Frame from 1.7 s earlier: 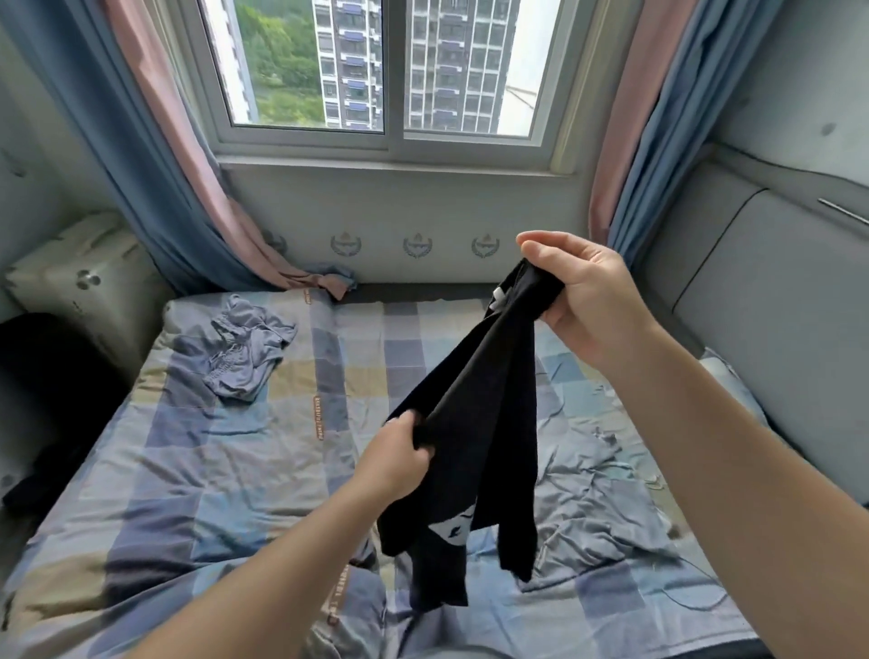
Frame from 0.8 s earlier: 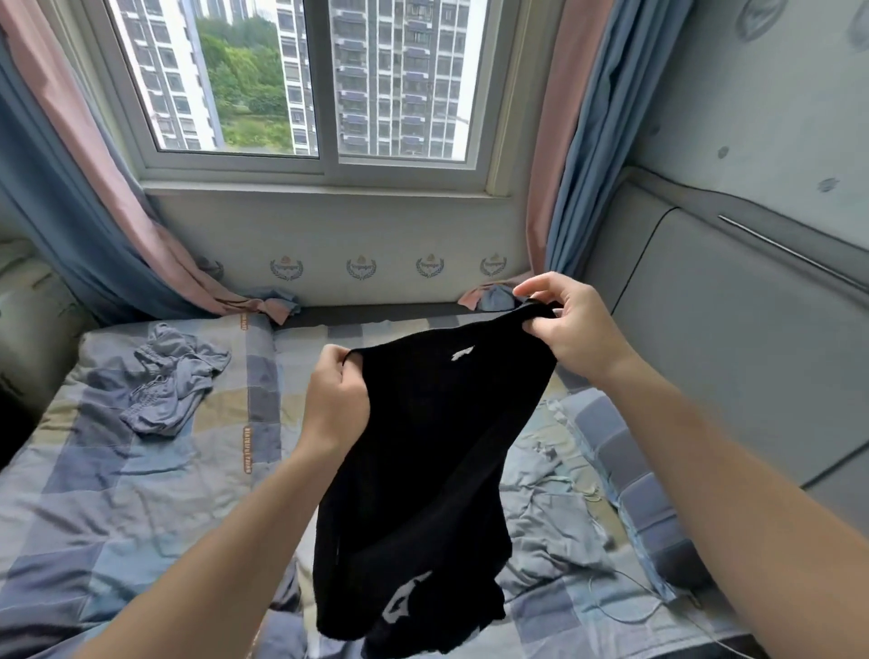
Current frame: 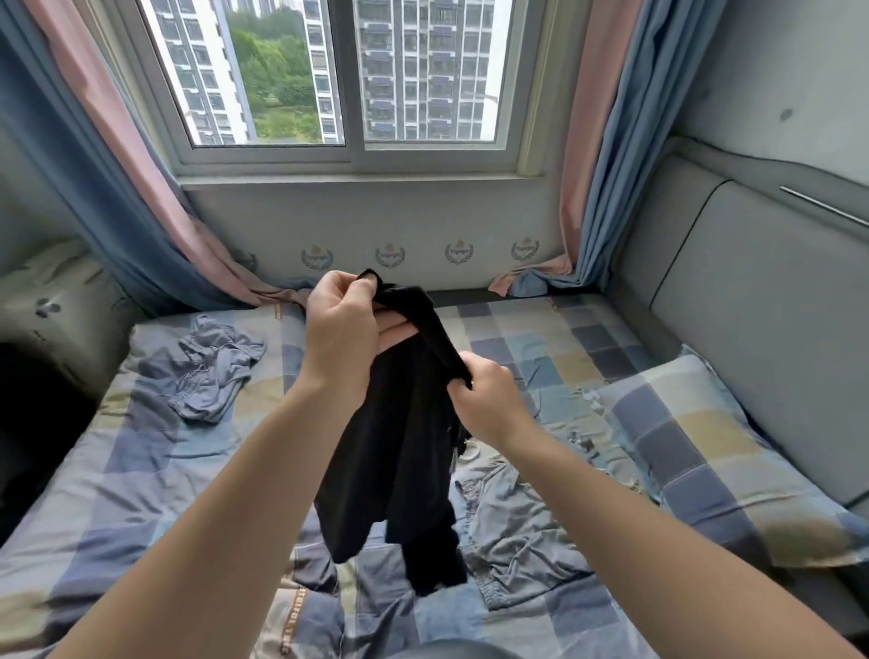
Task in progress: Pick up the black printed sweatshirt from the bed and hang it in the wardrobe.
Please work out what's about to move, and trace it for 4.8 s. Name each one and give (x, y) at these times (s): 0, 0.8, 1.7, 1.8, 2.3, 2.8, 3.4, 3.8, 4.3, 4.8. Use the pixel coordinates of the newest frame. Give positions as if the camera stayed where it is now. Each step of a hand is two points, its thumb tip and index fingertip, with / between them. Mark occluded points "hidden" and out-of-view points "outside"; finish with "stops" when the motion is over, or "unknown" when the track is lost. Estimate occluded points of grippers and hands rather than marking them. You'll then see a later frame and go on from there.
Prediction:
black printed sweatshirt: (396, 435) (449, 448) (453, 413) (449, 416) (373, 490) (383, 467) (468, 458) (411, 485) (357, 482) (399, 474)
left hand: (369, 279)/(377, 288) (389, 313)/(395, 316) (382, 385)/(395, 400) (380, 366)/(398, 380) (398, 333)/(415, 332) (363, 321)/(376, 313) (421, 461)/(413, 453) (358, 401)/(377, 412) (331, 369)/(352, 382) (342, 380)/(357, 390)
right hand: (456, 379)/(452, 391) (511, 314)/(502, 339) (572, 292)/(556, 281) (570, 304)/(560, 290) (407, 436)/(421, 362) (415, 445)/(407, 447) (486, 355)/(473, 357) (508, 385)/(519, 370) (373, 545)/(399, 431) (455, 414)/(443, 415)

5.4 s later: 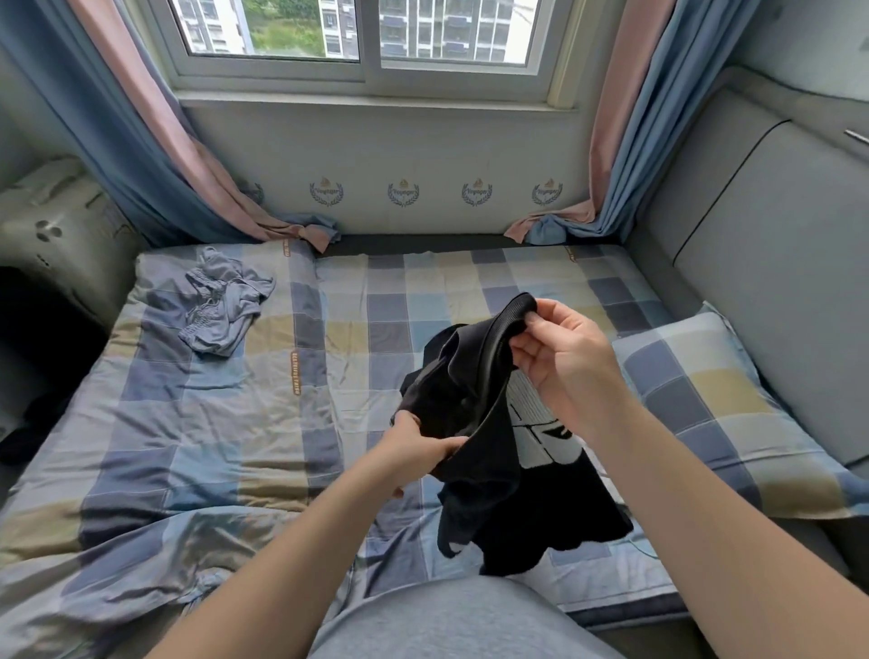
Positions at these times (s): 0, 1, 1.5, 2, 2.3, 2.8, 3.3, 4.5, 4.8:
black printed sweatshirt: (502, 442) (411, 502) (447, 487) (485, 467) (470, 484) outside outside hidden hidden
left hand: (474, 434)/(426, 431) (456, 365)/(460, 363) (380, 372)/(396, 365) (384, 383)/(407, 379) (421, 379)/(441, 391) (411, 495)/(434, 503) outside unknown
right hand: (525, 317)/(514, 310) (448, 388)/(443, 378) (535, 428)/(523, 426) (610, 412)/(600, 403) (612, 460)/(618, 452) outside unknown

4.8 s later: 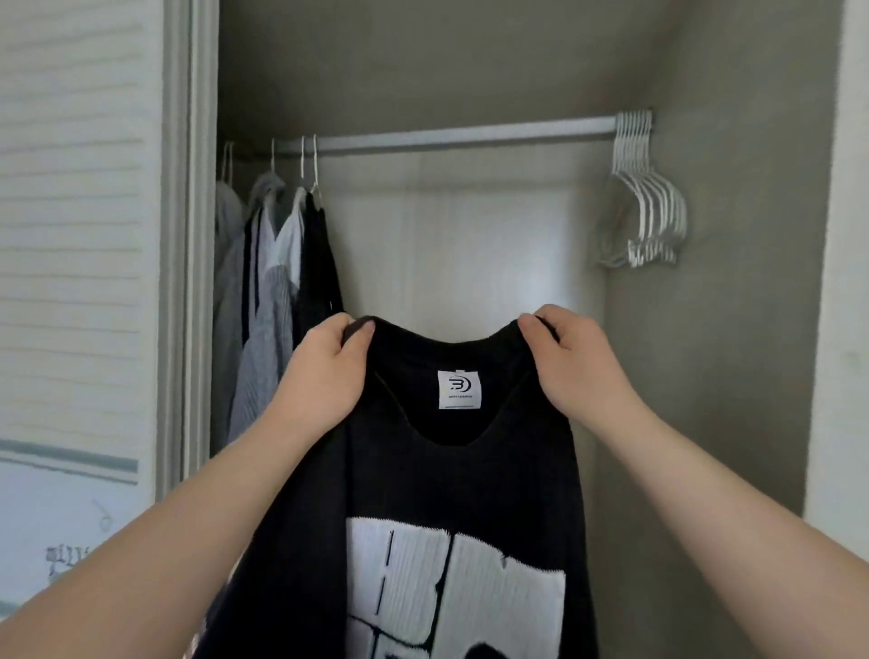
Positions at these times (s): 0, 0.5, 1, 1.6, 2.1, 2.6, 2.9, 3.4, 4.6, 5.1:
black printed sweatshirt: (434, 523) (447, 351) (432, 329) (405, 325) (377, 339) (305, 387) (28, 458) hidden hidden hidden
white wire hanger: hidden hidden hidden (598, 192) (551, 217) (524, 281) (512, 248) hidden hidden hidden
left hand: (368, 317)/(362, 352) (414, 170)/(409, 201) (450, 168)/(434, 188) (421, 179)/(408, 201) (386, 160)/(384, 182) (278, 39)/(281, 82) outside unknown
right hand: (524, 314)/(532, 352) (521, 215)/(539, 227) (638, 170)/(630, 158) (651, 152)/(647, 150) (599, 213)/(595, 216) (571, 99)/(548, 131) (607, 18)/(555, 59) unknown

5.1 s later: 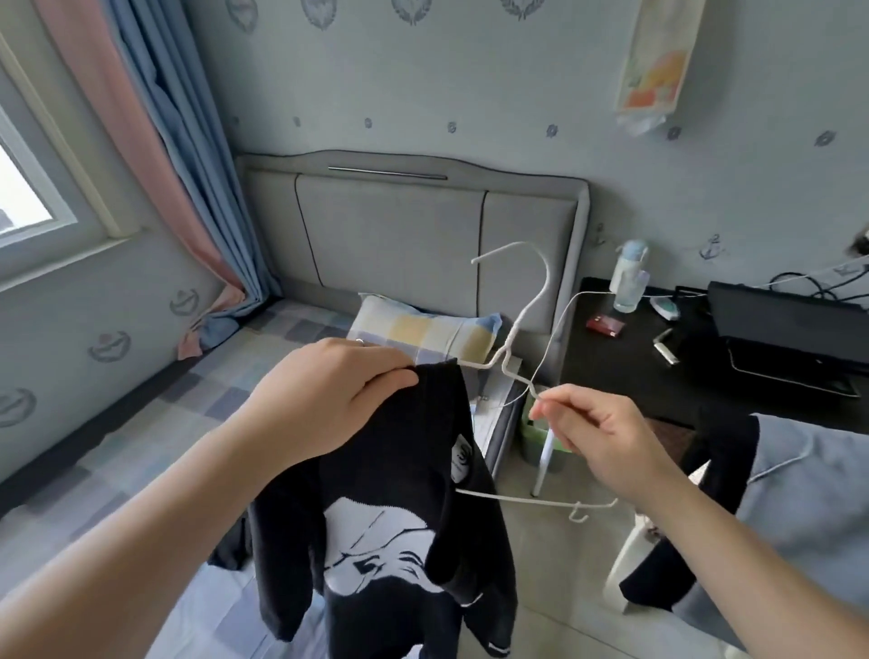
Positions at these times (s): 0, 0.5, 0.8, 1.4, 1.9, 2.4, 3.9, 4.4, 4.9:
black printed sweatshirt: (387, 516) (397, 553) (395, 550) (373, 571) (376, 604) (422, 587) (395, 614) (387, 621) (420, 629)
white wire hanger: (505, 408) (447, 410) (433, 397) (385, 441) (376, 493) (401, 472) (463, 524) (451, 513) (443, 523)
left hand: (413, 364)/(416, 377) (408, 394)/(416, 406) (397, 396)/(410, 406) (358, 430)/(371, 441) (343, 503)/(357, 495) (381, 497)/(395, 485) (293, 499)/(302, 501) (259, 495)/(266, 487) (337, 524)/(343, 528)
right hand: (548, 400)/(530, 414) (504, 425)/(495, 404) (439, 468)/(439, 477) (493, 525)/(496, 530) (507, 489)/(505, 500) (456, 464)/(463, 484) (468, 528)/(475, 550) (455, 494)/(464, 529) (447, 513)/(460, 536)

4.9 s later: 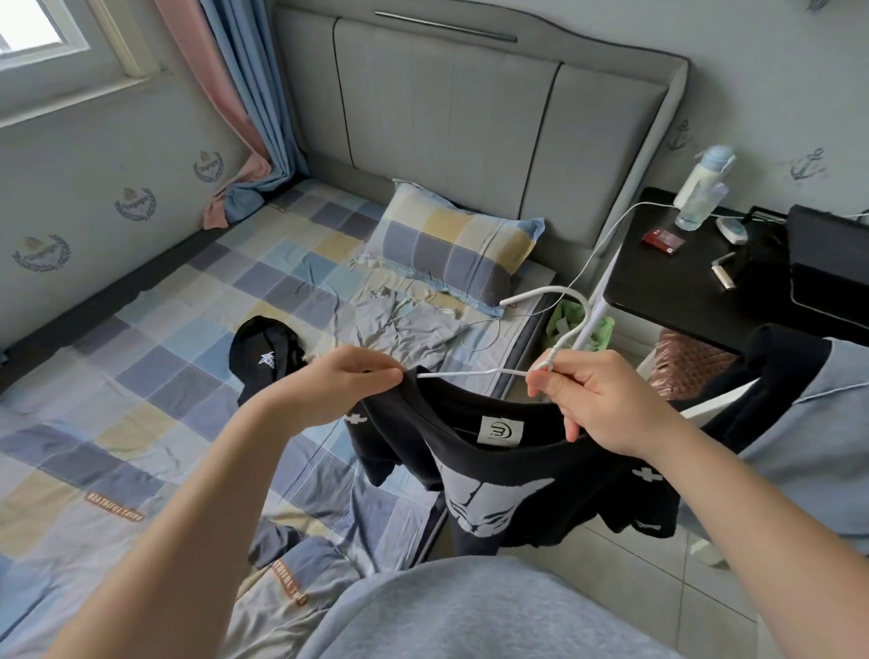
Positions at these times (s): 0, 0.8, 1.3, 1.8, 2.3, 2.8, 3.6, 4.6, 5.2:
black printed sweatshirt: (489, 469) (463, 459) (455, 435) (451, 425) (457, 409) (555, 449) outside outside hidden
white wire hanger: (523, 380) (518, 371) (489, 320) (454, 302) (484, 293) (658, 354) outside hidden hidden
left hand: (407, 372)/(412, 377) (412, 338)/(418, 338) (365, 310)/(378, 300) (335, 309)/(347, 298) (358, 303)/(373, 293) (508, 337)/(534, 329) outside outside unknown
right hand: (532, 369)/(534, 396) (527, 363)/(529, 391) (558, 384)/(551, 349) (608, 397)/(606, 393) (602, 359)/(624, 322) (700, 444)/(724, 452) outside outside unknown

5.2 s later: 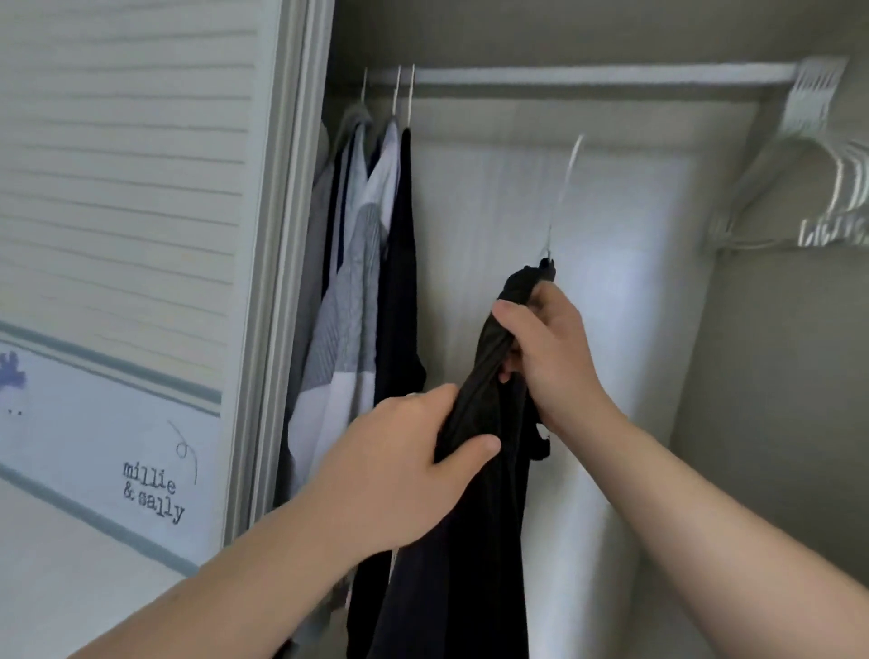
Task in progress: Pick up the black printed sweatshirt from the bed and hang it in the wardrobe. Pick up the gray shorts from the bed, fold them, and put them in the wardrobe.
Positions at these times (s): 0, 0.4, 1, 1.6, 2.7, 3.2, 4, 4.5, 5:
black printed sweatshirt: (475, 496) (519, 314) (543, 277) (508, 262) (442, 290) hidden hidden hidden hidden
white wire hanger: (546, 258) (590, 87) (578, 133) (539, 134) (462, 119) hidden hidden hidden hidden
left hand: (504, 437)/(474, 451) (540, 236)/(518, 236) (571, 201)/(551, 203) (460, 236)/(466, 209) (236, 242)/(240, 221) unknown
right hand: (495, 305)/(509, 315) (544, 136)/(565, 142) (563, 153)/(566, 163) (473, 184)/(487, 174) (309, 211)/(301, 154) unknown

